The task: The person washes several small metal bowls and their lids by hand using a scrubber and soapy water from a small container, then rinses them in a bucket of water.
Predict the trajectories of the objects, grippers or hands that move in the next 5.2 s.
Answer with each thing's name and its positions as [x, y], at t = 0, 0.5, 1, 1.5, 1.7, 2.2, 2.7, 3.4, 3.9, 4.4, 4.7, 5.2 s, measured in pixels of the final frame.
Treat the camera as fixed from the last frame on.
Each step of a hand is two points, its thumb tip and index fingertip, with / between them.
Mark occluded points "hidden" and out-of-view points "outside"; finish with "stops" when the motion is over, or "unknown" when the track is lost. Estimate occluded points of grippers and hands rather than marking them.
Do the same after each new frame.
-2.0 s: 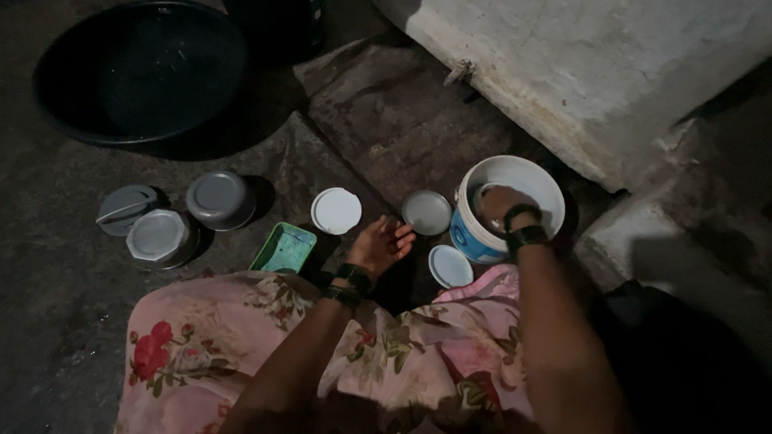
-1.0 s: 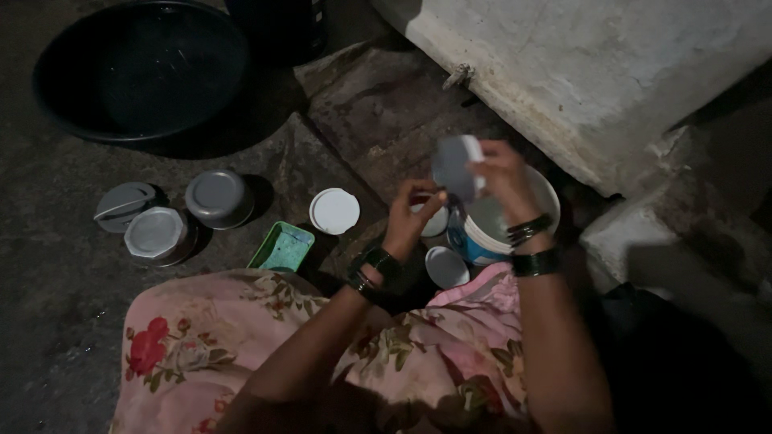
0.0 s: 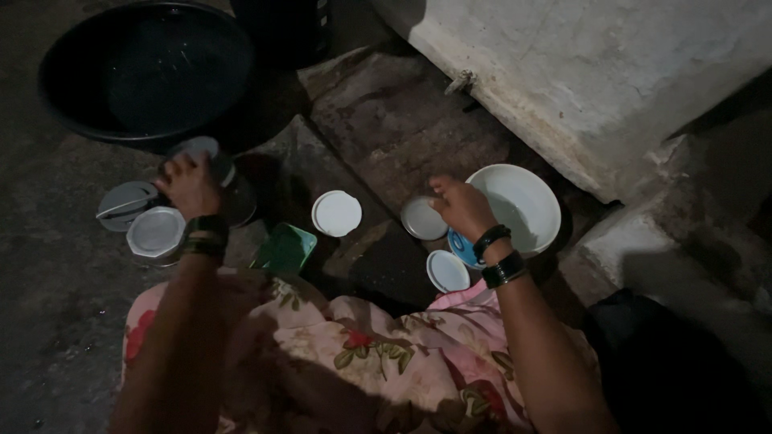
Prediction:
grey round container with pale rim: [193, 158] [193, 171] [193, 184] stops
white round lid with tab: [337, 213] [337, 213] [336, 212] [410, 194] [423, 200] [422, 197] [415, 196] [427, 195] [441, 195] [354, 178] [195, 172] [156, 220]
left hand: [210, 179]/[204, 154] [218, 184]/[200, 162] [349, 232]/[347, 227] [386, 190]/[390, 194] [397, 194]/[403, 199] [401, 192]/[401, 191] [411, 231]/[421, 217] [422, 227]/[445, 188] [420, 222]/[426, 199] [344, 187]/[334, 191] [201, 185]/[194, 186] [133, 216]/[139, 208]
right hand: [432, 201]/[434, 182] [435, 201]/[436, 183] [481, 175]/[482, 174] [505, 202]/[506, 207] [488, 184]/[480, 187] [502, 175]/[499, 184] [465, 168]/[453, 178] [450, 167]/[438, 176] [466, 166]/[454, 178] [470, 157]/[467, 166] [471, 163]/[470, 164] [482, 162]/[480, 161]

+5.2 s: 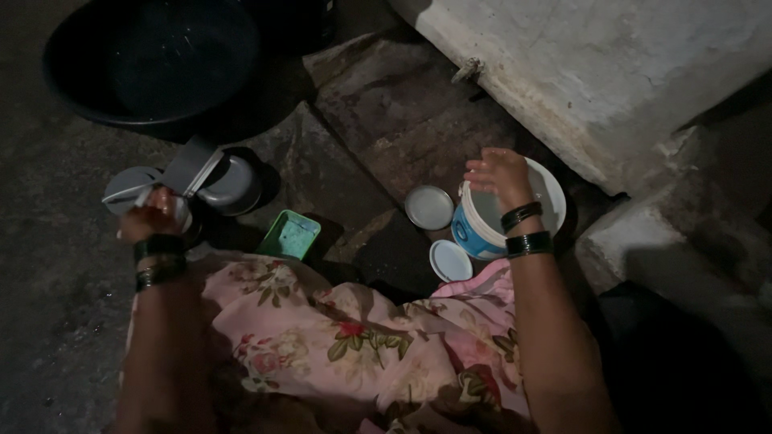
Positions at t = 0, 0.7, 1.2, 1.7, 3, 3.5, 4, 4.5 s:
white round lid with tab: [154, 205] [100, 238] stops
small steel bowl: [428, 207] [426, 204] [432, 202] [429, 194] [416, 167] [412, 171] [400, 170] [407, 185]
left hand: [132, 200]/[138, 192] [426, 234]/[426, 229] [428, 228]/[430, 221] [426, 221]/[429, 210] [381, 167]/[392, 165] [377, 160]/[397, 166] [362, 153]/[418, 157] [375, 165]/[429, 174]
right hand: [486, 152]/[484, 151] [507, 144]/[501, 147] [511, 148]/[503, 152] [518, 152]/[509, 155] [384, 193]/[409, 151] [426, 164]/[430, 163] [494, 170]/[491, 174] [460, 162]/[444, 161]

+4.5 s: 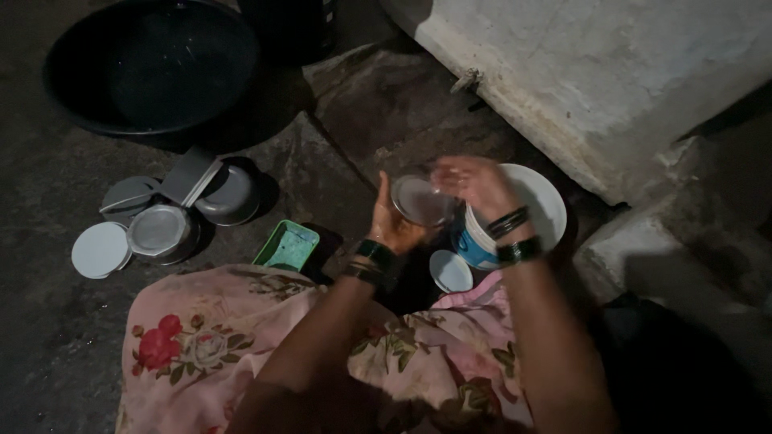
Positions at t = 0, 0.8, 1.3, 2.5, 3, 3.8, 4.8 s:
small steel bowl: [421, 198] [397, 178] [385, 184] [421, 200] [424, 198] [172, 156] [117, 250]
small white round lid: [451, 272] [451, 272] [451, 272] [451, 272] [451, 272] [445, 273] [398, 169]
left hand: [379, 174]/[431, 183] [357, 163]/[404, 163] [348, 163]/[394, 163] [438, 226]/[405, 181] [440, 224]/[411, 177] [213, 161]/[145, 147] [320, 163]/[351, 172]
right hand: [463, 171]/[446, 170] [399, 209]/[395, 207] [411, 216]/[398, 211] [482, 174]/[472, 186] [460, 162]/[448, 166] [431, 269]/[439, 257] [415, 196]/[418, 186]

